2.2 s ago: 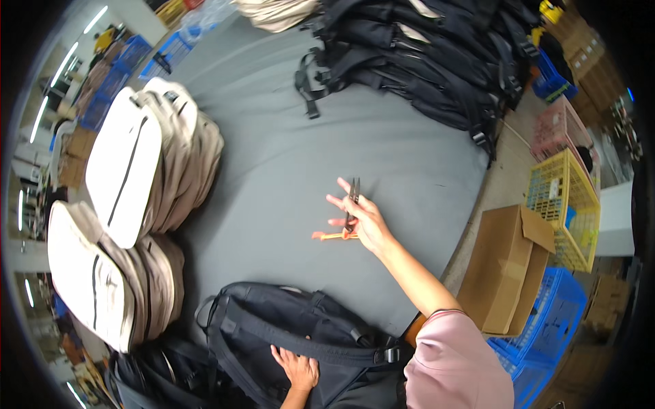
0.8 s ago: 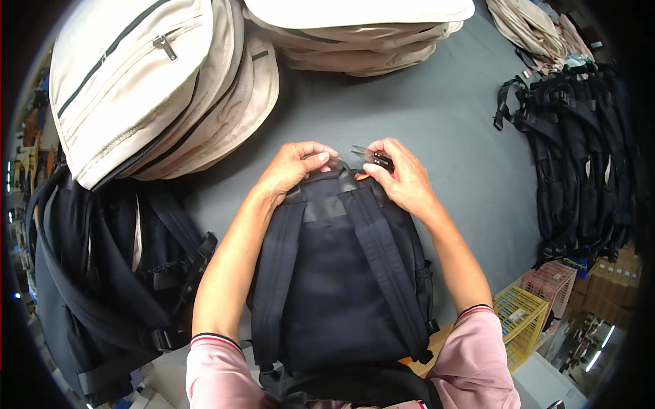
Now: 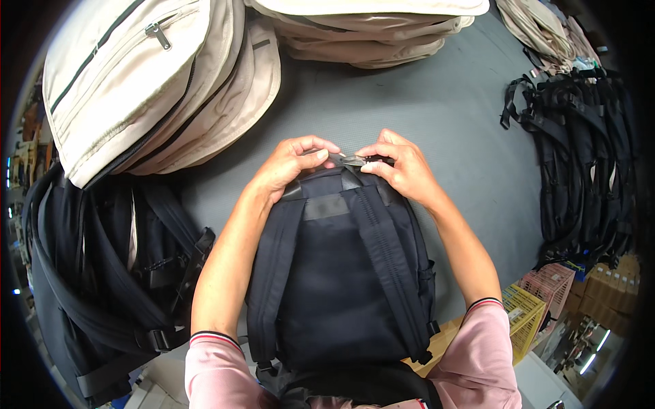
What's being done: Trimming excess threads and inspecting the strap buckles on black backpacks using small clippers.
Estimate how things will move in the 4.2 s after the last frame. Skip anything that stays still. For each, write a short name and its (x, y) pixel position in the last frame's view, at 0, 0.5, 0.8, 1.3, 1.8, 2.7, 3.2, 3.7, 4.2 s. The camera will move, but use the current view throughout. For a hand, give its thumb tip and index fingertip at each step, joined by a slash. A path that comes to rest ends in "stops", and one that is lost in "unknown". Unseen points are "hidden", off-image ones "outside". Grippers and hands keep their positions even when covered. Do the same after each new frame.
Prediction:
thread clippers with orange cord: (364, 160) (365, 157) (361, 159) (365, 155) (358, 163) (335, 141) (330, 142) (321, 162) (335, 137)
left hand: (330, 153)/(337, 151) (332, 154)/(339, 150) (328, 148)/(334, 150) (333, 145)/(333, 151) (334, 147)/(336, 150) (280, 160)/(293, 157) (303, 175)/(299, 159) (308, 175)/(299, 155) (315, 166)/(304, 161)
right hand: (367, 169)/(361, 154) (364, 166)/(360, 152) (355, 167)/(357, 156) (368, 161)/(368, 149) (367, 166)/(364, 157) (328, 160)/(327, 137) (327, 154)/(326, 136) (333, 166)/(329, 155) (331, 152)/(333, 140)

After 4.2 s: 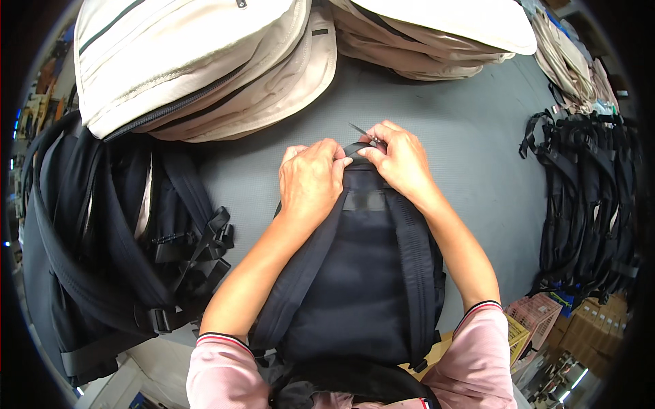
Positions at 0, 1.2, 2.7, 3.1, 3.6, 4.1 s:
thread clippers with orange cord: (370, 138) (361, 165) (364, 162) (361, 142) (369, 161) (372, 166)
left hand: (348, 162)/(338, 156) (335, 171)/(330, 143) (334, 171)/(328, 146) (346, 167)/(333, 148) (342, 173)/(336, 140) (344, 173)/(339, 141)
right hand: (364, 152)/(367, 140) (370, 174)/(368, 159) (369, 172)/(370, 153) (369, 144)/(368, 137) (374, 169)/(377, 152) (378, 171)/(381, 160)

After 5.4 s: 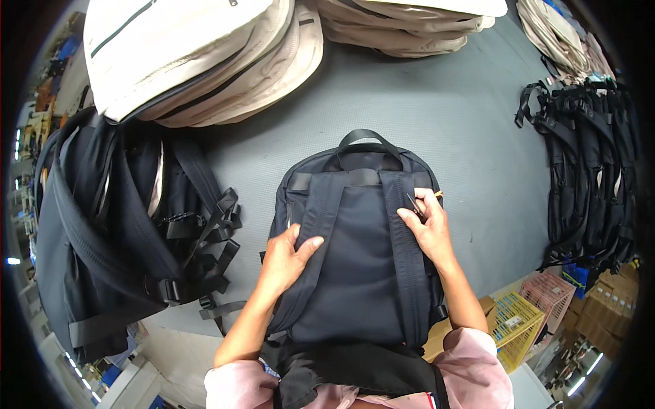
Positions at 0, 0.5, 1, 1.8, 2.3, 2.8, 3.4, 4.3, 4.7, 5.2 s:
black backpack: (358, 245) (356, 251) (351, 254) (358, 257) (353, 257) (356, 251) (360, 295) (352, 339) stops
thread clippers with orange cord: (417, 208) (437, 237) (330, 152) (353, 188) (373, 190) (436, 258) (384, 299) (363, 370) (358, 369) (356, 368)
left hand: (319, 238)/(309, 240) (310, 295)/(308, 292) (322, 288)/(318, 283) (334, 204)/(323, 151) (334, 207)/(310, 152) (290, 323)/(284, 305) (339, 284)/(337, 268) (332, 378)/(333, 349) (335, 380)/(330, 354) unknown
right hand: (398, 211)/(409, 197) (423, 233)/(428, 225) (324, 159)/(338, 151) (340, 186)/(341, 174) (354, 202)/(357, 205) (430, 265)/(438, 262) (365, 303)/(379, 286) (365, 366)/(369, 372) (362, 367)/(365, 370) (363, 367)/(365, 369)

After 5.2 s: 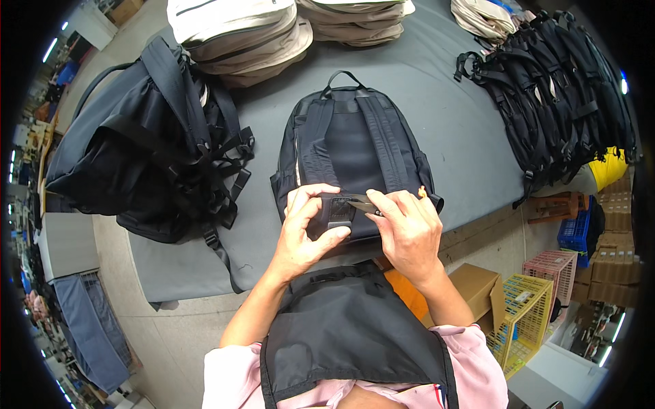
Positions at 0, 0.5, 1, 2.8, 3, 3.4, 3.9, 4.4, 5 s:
thread clippers with orange cord: (366, 207) (366, 196) (363, 205) (347, 191) (347, 184) (368, 211) (360, 210) (353, 202) (345, 211)
right hand: (373, 215)/(373, 190) (366, 212)/(362, 197) (369, 215)/(371, 192) (326, 197)/(332, 187) (327, 188)/(333, 184) (364, 219)/(368, 199) (364, 217)/(366, 202) (360, 207)/(362, 196) (336, 215)/(350, 203)

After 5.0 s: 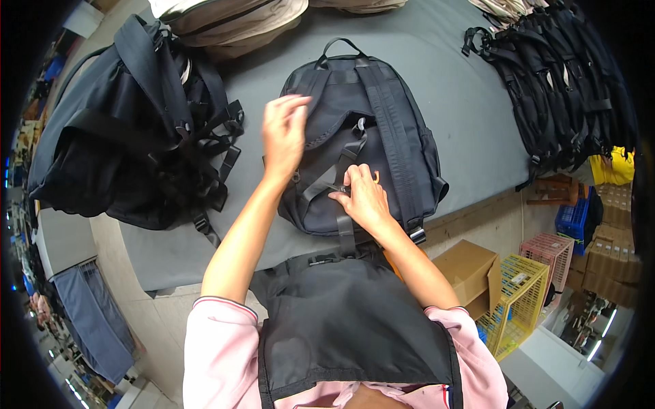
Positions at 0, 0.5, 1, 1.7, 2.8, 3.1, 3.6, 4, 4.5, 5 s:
black backpack: (356, 147) (343, 146) (347, 146) (344, 144) (343, 142) (342, 139) (356, 150) (386, 156) (374, 168) (371, 168)
thread clippers with orange cord: (343, 190) (358, 142) (357, 214) (353, 214) (351, 192) (384, 202) (375, 237) (409, 256) (421, 261) (398, 239)
left hand: (307, 113)/(311, 107) (338, 236)/(332, 217) (342, 229)/(340, 214) (338, 224)/(328, 195) (335, 201)/(336, 203) (311, 237)/(323, 222) (324, 226)/(322, 212) (393, 222)/(385, 210) (388, 219)/(368, 223) (386, 223)/(367, 225)
right hand: (334, 194)/(349, 181) (340, 155)/(347, 148) (357, 219)/(359, 202) (352, 222)/(341, 202) (352, 198)/(356, 187) (367, 202)/(367, 192) (374, 234)/(369, 209) (388, 244)/(413, 231) (396, 254)/(402, 245) (392, 248)/(395, 242)

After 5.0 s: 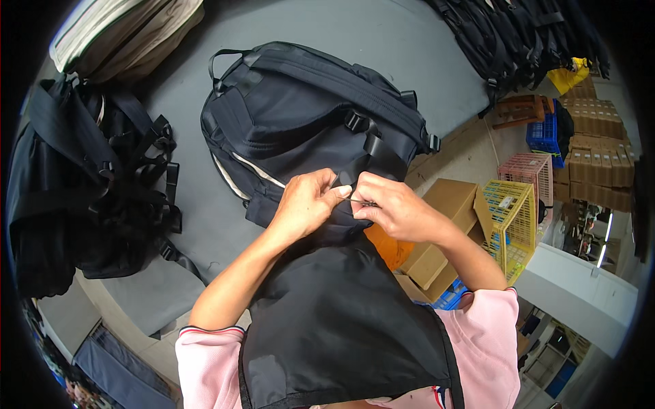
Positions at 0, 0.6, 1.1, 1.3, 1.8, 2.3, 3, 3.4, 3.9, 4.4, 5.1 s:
black backpack: (310, 135) (313, 132) (313, 131) (315, 130) (301, 132) (301, 110) (308, 118) (307, 125) (306, 125) (305, 116) (305, 117)
thread clippers with orange cord: (362, 202) (384, 210) (380, 210) (383, 206) (418, 201) (429, 134) (397, 146) (397, 132) (410, 138) (391, 143) (387, 143)
left hand: (345, 189)/(326, 197) (347, 182)/(324, 191) (347, 182)/(324, 190) (347, 179)/(325, 188) (274, 192)/(258, 194) (337, 140)/(343, 129) (382, 111)/(365, 104) (363, 116)/(354, 125) (363, 116)/(356, 123) (359, 113)/(352, 119) (359, 113)/(352, 119)
right hand: (359, 214)/(360, 207) (387, 220)/(390, 205) (386, 217)/(387, 203) (386, 215)/(387, 201) (400, 203)/(405, 192) (423, 135)/(429, 110) (366, 142)/(378, 132) (385, 133)/(384, 128) (392, 141)/(397, 141) (395, 149)/(394, 133) (393, 152)/(392, 133)

